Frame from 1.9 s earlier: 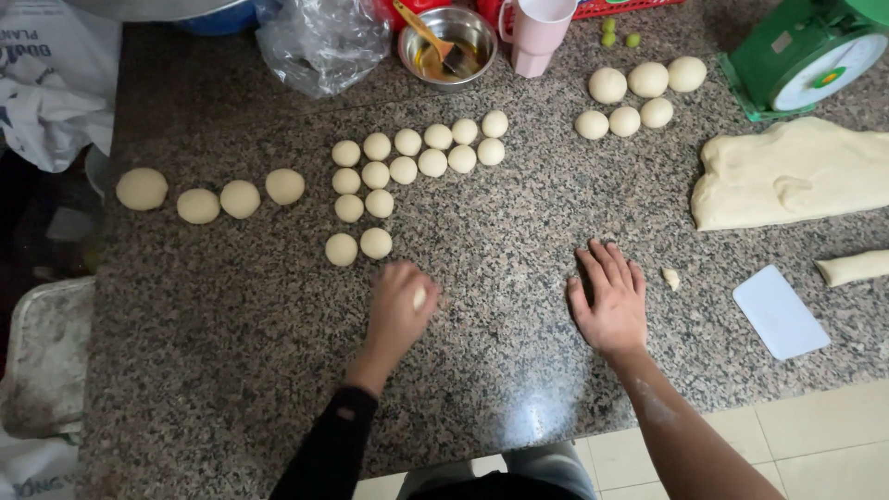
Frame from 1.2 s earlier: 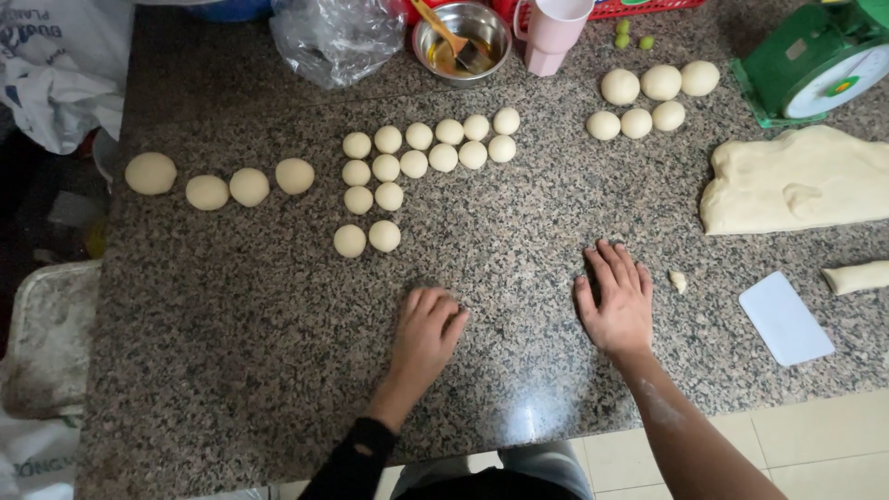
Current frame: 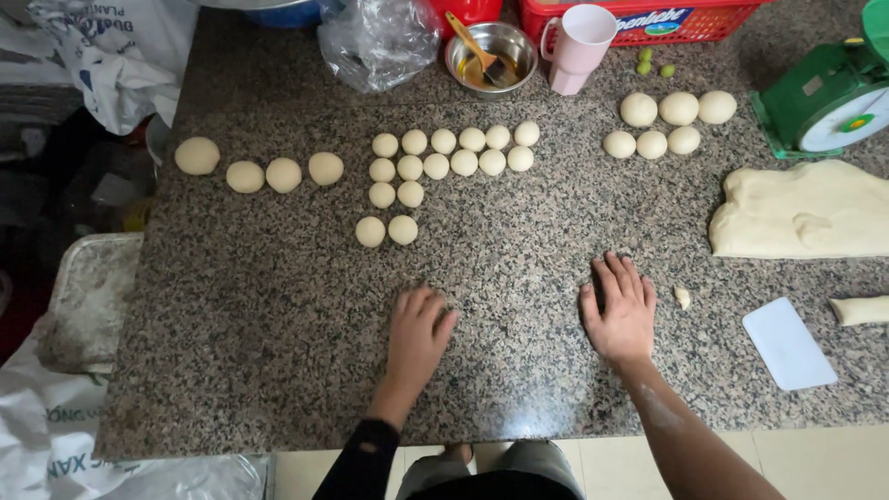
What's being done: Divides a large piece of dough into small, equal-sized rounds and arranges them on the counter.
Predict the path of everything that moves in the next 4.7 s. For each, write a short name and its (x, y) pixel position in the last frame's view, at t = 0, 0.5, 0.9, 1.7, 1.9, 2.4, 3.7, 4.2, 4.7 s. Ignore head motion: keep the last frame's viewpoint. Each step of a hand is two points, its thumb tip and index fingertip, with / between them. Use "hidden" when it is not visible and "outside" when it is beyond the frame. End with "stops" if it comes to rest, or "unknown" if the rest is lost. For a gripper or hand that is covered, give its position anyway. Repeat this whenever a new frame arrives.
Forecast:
round dough ball: (432, 279) (432, 269) (445, 239) (363, 223) stops
white plastic dough scraper: (789, 344) (789, 344) (789, 344) (789, 344) (782, 337) (749, 319) (779, 307) (796, 321) (845, 279)
long dough strip: (863, 310) (863, 310) (863, 310) (863, 310) (863, 310) (863, 310) (813, 298) (845, 295) (835, 295)
left hand: (451, 312)/(439, 305) (442, 276)/(440, 236) (449, 242)/(450, 208) (658, 352)/(659, 322) (761, 395)/(769, 354) (792, 323)/(780, 303) (799, 313)/(776, 262) (785, 322)/(726, 300) (837, 316)/(813, 295)
right hand: (586, 287)/(601, 257) (585, 288)/(599, 259) (589, 286)/(602, 258) (725, 350)/(723, 313) (872, 396)/(866, 361) outside outside (855, 308)/(824, 272) (842, 300)/(819, 269)

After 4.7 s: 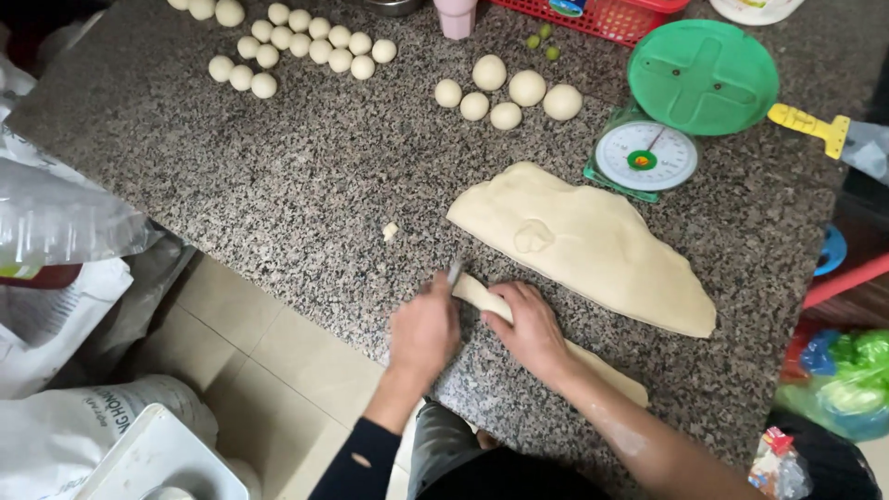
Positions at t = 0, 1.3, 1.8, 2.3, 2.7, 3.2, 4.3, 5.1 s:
white plastic dough scraper: (454, 274) (442, 280) (522, 232) (509, 237) (364, 235) (372, 218) (377, 258) (497, 299)
long dough strip: (567, 350) (541, 341) (541, 341) (541, 341) (541, 341) (541, 341) (541, 341) (582, 359)
small dough piece: hidden (490, 267) (705, 120) (698, 120) (588, 146) (426, 239) (396, 157) (379, 176)
left hand: (440, 305)/(442, 282) (435, 305)/(430, 270) (512, 250)/(514, 217) (499, 258)/(494, 224) (367, 253)/(351, 233) (377, 235)/(364, 221) (383, 286)/(367, 264) (480, 329)/(484, 293)
right hand: (485, 313)/(495, 281) (477, 283)/(481, 256) (692, 132)/(756, 59) (701, 122)/(751, 79) (587, 144)/(605, 120) (416, 241)/(415, 227) (380, 157)/(389, 128) (516, 343)/(526, 310)

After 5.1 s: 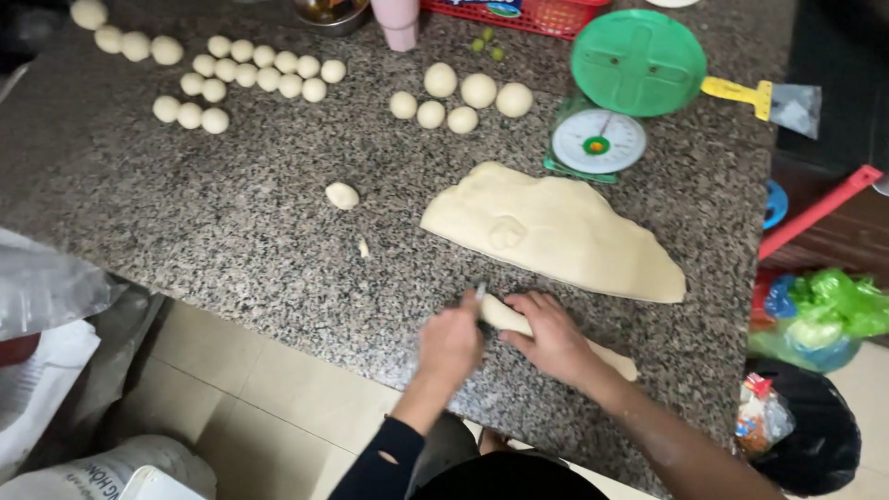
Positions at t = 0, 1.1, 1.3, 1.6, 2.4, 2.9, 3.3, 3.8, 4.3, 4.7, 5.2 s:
white plastic dough scraper: (479, 296) (517, 289) (491, 331) (445, 293) (475, 238) (492, 231) (480, 236) (399, 275) (459, 315) (526, 372) (475, 315)
long dough strip: (569, 342) (593, 353) (599, 349) (639, 356) (639, 356) (639, 356) (639, 356) (639, 356) (639, 356) (580, 335) (509, 303)
small dough piece: hidden (481, 299) (481, 299) (488, 288) (658, 102) (654, 104) (645, 103) (433, 80) (369, 171) stops
left hand: (467, 328)/(466, 292) (503, 322)/(503, 285) (468, 356)/(480, 322) (435, 319)/(432, 289) (467, 260)/(457, 226) (486, 253)/(479, 222) (472, 256)/(462, 221) (399, 294)/(384, 266) (461, 319)/(460, 302) (523, 385)/(534, 360) (451, 317)/(463, 304)
right hand: (503, 336)/(509, 302) (514, 340)/(511, 310) (504, 329)/(508, 308) (481, 302)/(482, 279) (651, 115)/(693, 60) (666, 97)/(708, 58) (636, 111)/(667, 84) (414, 79)/(436, 38) (500, 294)/(511, 268) (575, 370)/(588, 329) (497, 324)/(505, 299)

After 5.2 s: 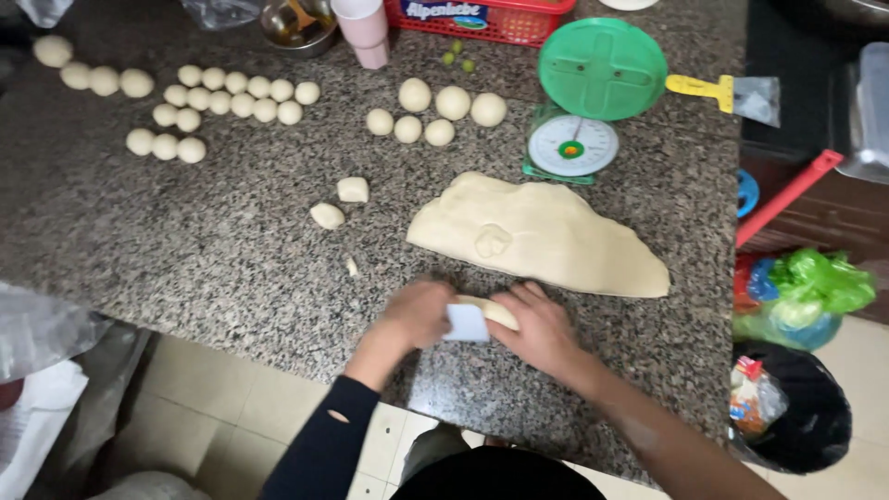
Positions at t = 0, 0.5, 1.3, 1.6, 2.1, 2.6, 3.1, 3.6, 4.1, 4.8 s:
white plastic dough scraper: (465, 322) (408, 284) (437, 292) (442, 266) (376, 306) (438, 231) (458, 221) (451, 227) (317, 260) (350, 247)
long dough strip: (490, 311) (430, 301) (448, 298) (489, 302) (479, 306) stops
small dough piece: hidden hidden (409, 287) (409, 287) (413, 283) (595, 110) (623, 98) (617, 95) (444, 180) (376, 276)
left hand: (442, 326)/(453, 312) (404, 316)/(396, 289) (431, 334)/(421, 296) (437, 299)/(432, 268) (369, 340)/(366, 306) (437, 250)/(429, 224) (455, 240)/(446, 212) (450, 246)/(437, 214) (318, 276)/(299, 254) (334, 269)/(339, 243)
right hand: (488, 330)/(493, 304) (439, 319)/(434, 281) (453, 308)/(446, 292) (453, 311)/(444, 282) (416, 300)/(408, 271) (578, 122)/(602, 78) (617, 114)/(644, 66) (607, 101)/(629, 71) (437, 192)/(434, 165) (361, 280)/(359, 258)

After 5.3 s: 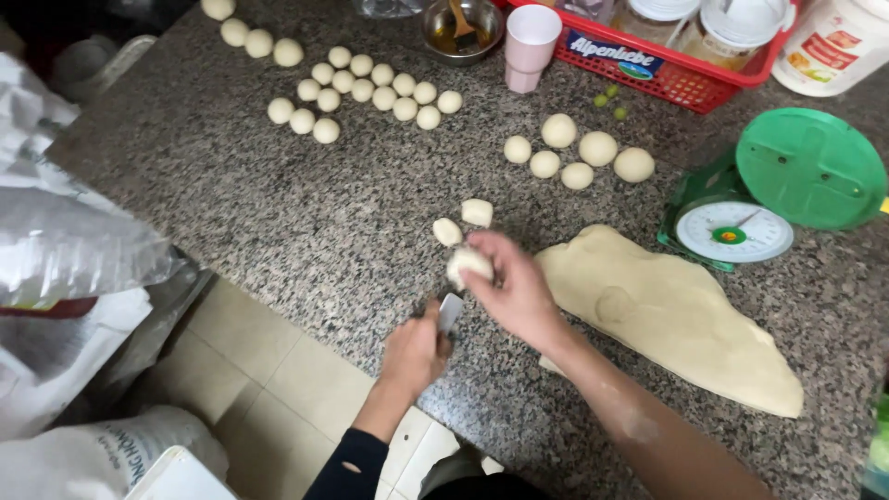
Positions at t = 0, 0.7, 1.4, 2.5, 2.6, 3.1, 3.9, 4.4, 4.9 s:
white plastic dough scraper: (449, 314) (529, 349) (588, 348) (542, 357) (545, 343) (650, 312) (596, 300) (488, 322) (490, 336)
long dough strip: (550, 365) (575, 365) (603, 372) (613, 390) stops
small dough piece: (469, 267) (416, 253) stops
small dough piece: hidden hidden hidden (543, 335) (548, 326) (801, 203) (785, 198) (547, 142) (451, 193)
left hand: (439, 337)/(432, 300) (527, 380)/(517, 356) (572, 384)/(568, 356) (530, 388)/(530, 346) (534, 370)/(528, 328) (634, 338)/(632, 310) (589, 325)/(578, 292) (484, 347)/(472, 318) (488, 358)/(474, 330)
right hand: (461, 286)/(465, 247) (568, 370)/(579, 340) (596, 382)/(601, 364) (571, 366)/(573, 337) (575, 357)/(578, 332) (836, 228)/outside (826, 221)/(871, 195) (592, 157)/(616, 125) (556, 338)/(571, 310)

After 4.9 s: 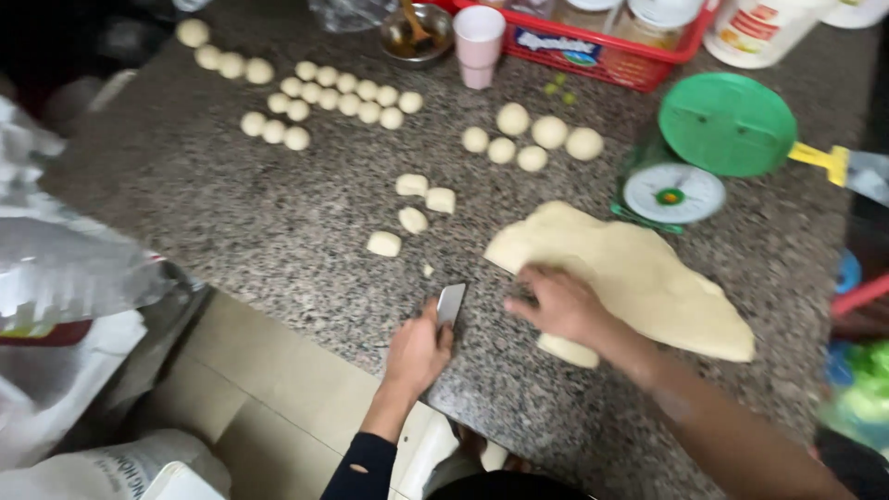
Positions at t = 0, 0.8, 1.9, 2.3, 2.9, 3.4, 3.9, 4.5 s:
white plastic dough scraper: (449, 307) (483, 301) (518, 312) (466, 304) (586, 256) (582, 254) (559, 257) (448, 290)
long dough strip: (568, 350) (507, 314) (520, 329) (509, 331) stops
small dough piece: hidden hidden (493, 300) (497, 296) (765, 164) (755, 159) (759, 153) (519, 246)
left hand: (447, 327)/(435, 304) (475, 332)/(472, 302) (499, 344)/(508, 301) (456, 329)/(451, 301) (574, 278)/(575, 246) (570, 273)/(573, 245) (550, 280)/(548, 252) (446, 312)/(433, 279)
right hand: (508, 303)/(524, 279) (508, 333)/(518, 293) (514, 336)/(517, 297) (490, 308)/(493, 285) (750, 174)/(794, 129) (768, 156)/(799, 122) (752, 153)/(787, 124) (510, 253)/(513, 228)

